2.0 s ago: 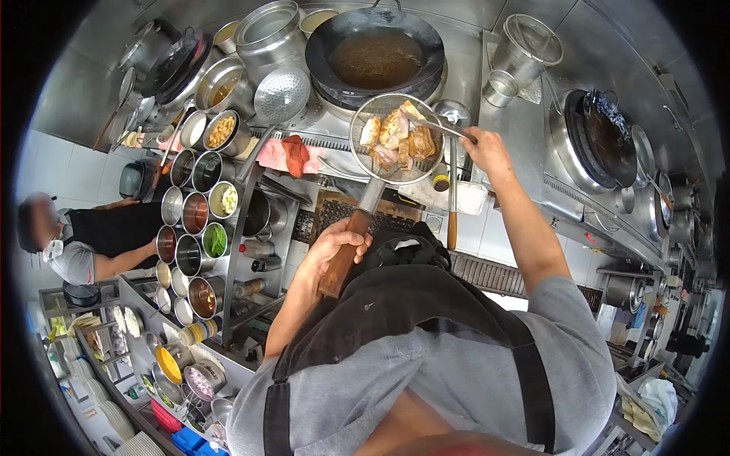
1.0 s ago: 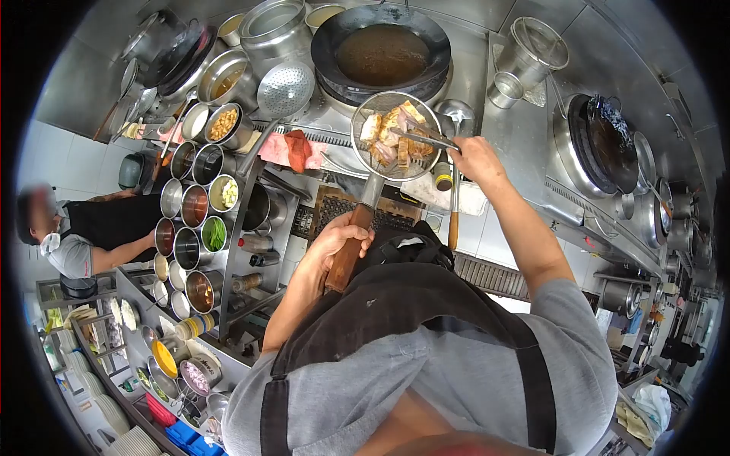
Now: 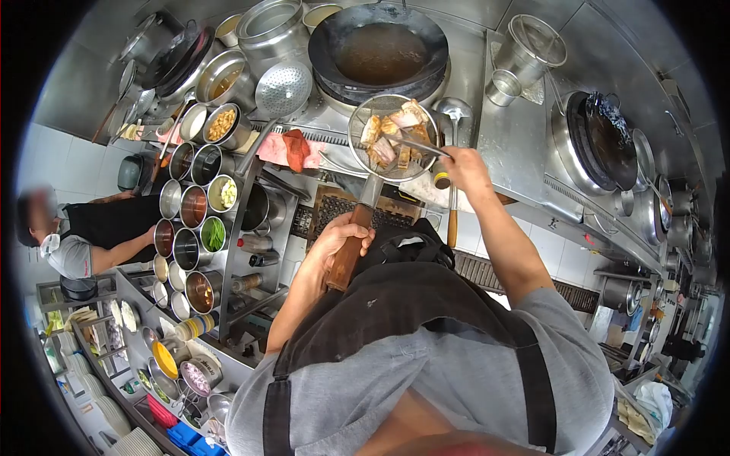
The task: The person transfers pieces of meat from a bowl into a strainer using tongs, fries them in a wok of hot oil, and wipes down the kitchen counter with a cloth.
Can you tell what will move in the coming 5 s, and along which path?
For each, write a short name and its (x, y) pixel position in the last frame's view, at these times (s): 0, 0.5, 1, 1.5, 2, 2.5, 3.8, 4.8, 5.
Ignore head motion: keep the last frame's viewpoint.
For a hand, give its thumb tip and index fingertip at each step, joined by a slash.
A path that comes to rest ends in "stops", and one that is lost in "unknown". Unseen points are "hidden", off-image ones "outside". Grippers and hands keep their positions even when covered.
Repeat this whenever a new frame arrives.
wire strainer with wooden handle: (392, 141) (391, 133) (390, 136) (399, 138) (391, 137) (388, 136) (381, 129) stops
metal tongs: (419, 146) (421, 121) (416, 131) (436, 109) (405, 108) (428, 111) (409, 170) (410, 139) (413, 125)
pieces of meat: (395, 136) (395, 124) (395, 125) (402, 131) (393, 130) (390, 129) (382, 122) stops
right hand: (444, 158)/(444, 155) (443, 150)/(445, 139) (439, 151)/(441, 140) (455, 112)/(448, 100) (439, 115)/(435, 104) (458, 120)/(455, 111) (438, 196)/(437, 185) (438, 154)/(442, 150) (443, 137)/(445, 135)

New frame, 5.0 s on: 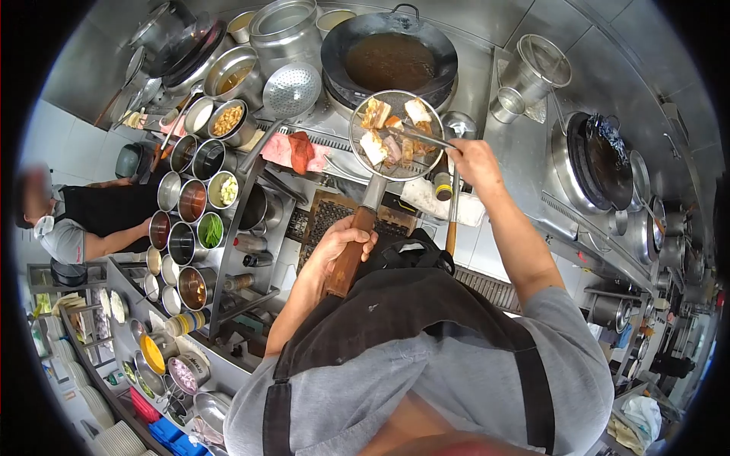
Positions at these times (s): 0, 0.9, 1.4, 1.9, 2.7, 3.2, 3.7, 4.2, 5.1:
wire strainer with wooden handle: (394, 139) (394, 141) (399, 141) (396, 139) (410, 119) (422, 105) (410, 79) (398, 62) (391, 58)
metal tongs: (422, 136) (451, 113) (453, 125) (459, 158) (479, 158) (529, 118) (516, 109) stops
fine mesh skimmer with wire handle: (544, 60) (544, 60) (544, 60) (544, 60) (544, 60) (544, 60) (548, 62) (505, 21) (388, 56)
pieces of meat: (395, 131) (397, 133) (401, 136) (397, 133) (403, 113) (402, 103) (389, 82) (390, 64) (389, 56)
left hand: (366, 236)/(372, 224) (361, 238)/(366, 228) (361, 235)/(369, 225) (360, 235)/(367, 224) (382, 218)/(388, 205) (413, 201)/(414, 192) (412, 157)/(410, 154) (404, 92)/(405, 94) (389, 104)/(394, 111)
right hand: (450, 150)/(453, 147) (471, 131)/(473, 127) (478, 145)/(479, 138) (484, 181)/(486, 171) (505, 186)/(508, 176) (537, 135)/(539, 135) (572, 122)/(566, 120) (515, 100)/(519, 90) (456, 117)/(446, 95)

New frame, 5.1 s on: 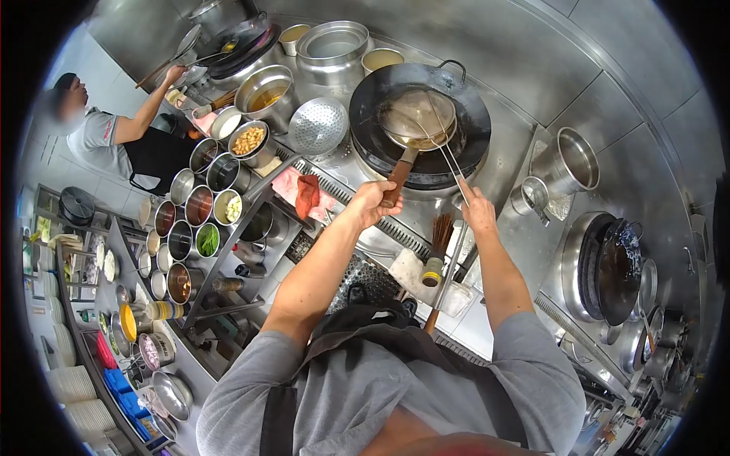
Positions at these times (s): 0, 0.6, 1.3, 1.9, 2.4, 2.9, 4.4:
left hand: (394, 184)/(398, 192) (385, 161)/(390, 167) (357, 239)/(351, 261) (304, 312)/(305, 323) (386, 420)/(387, 419) (315, 435)/(311, 434) outside
right hand: (466, 205)/(463, 180) (478, 255)/(486, 231) (455, 345)/(464, 332) (458, 347)/(458, 347) (475, 362)/(475, 361) (471, 376)/(472, 374) (465, 405)/(466, 402)

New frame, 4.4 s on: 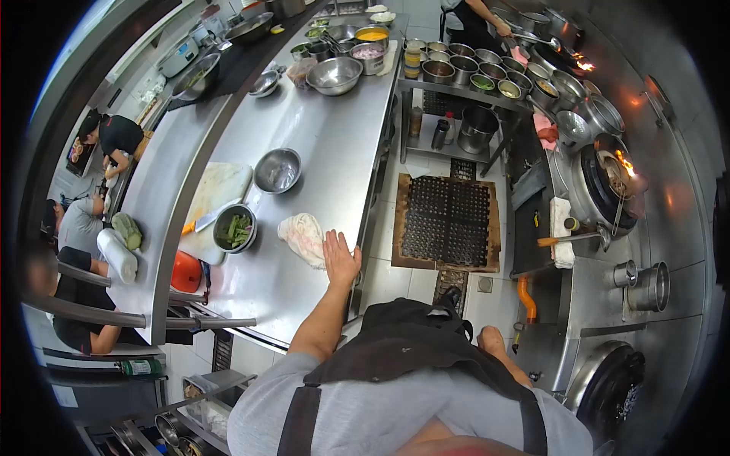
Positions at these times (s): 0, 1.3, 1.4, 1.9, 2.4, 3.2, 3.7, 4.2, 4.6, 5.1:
left hand: (358, 249)/(341, 233) (355, 249)/(341, 234) (355, 249)/(342, 234) (356, 249)/(341, 234) (355, 249)/(342, 233) (364, 254)/(361, 241) (389, 395)/(383, 395) (356, 406)/(356, 406) (307, 430)/(310, 429) (283, 421)/(285, 419)
right hand: (482, 338)/(483, 339) (481, 344)/(480, 343) (480, 342)/(479, 342) (477, 338)/(477, 335) (479, 337)/(477, 334) (482, 342)/(481, 340) (486, 315)/(485, 314) (444, 343)/(444, 341) (252, 337)/(253, 329) (184, 310)/(188, 307)

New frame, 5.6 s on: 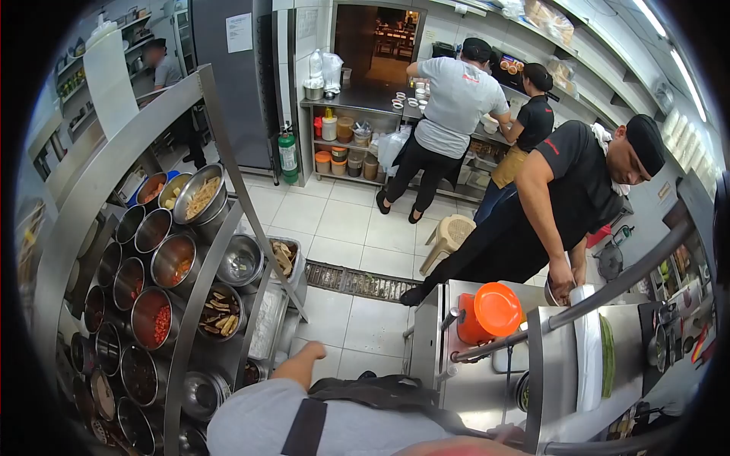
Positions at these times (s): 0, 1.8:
left hand: (320, 355)/(318, 355) (347, 330)/(344, 329)

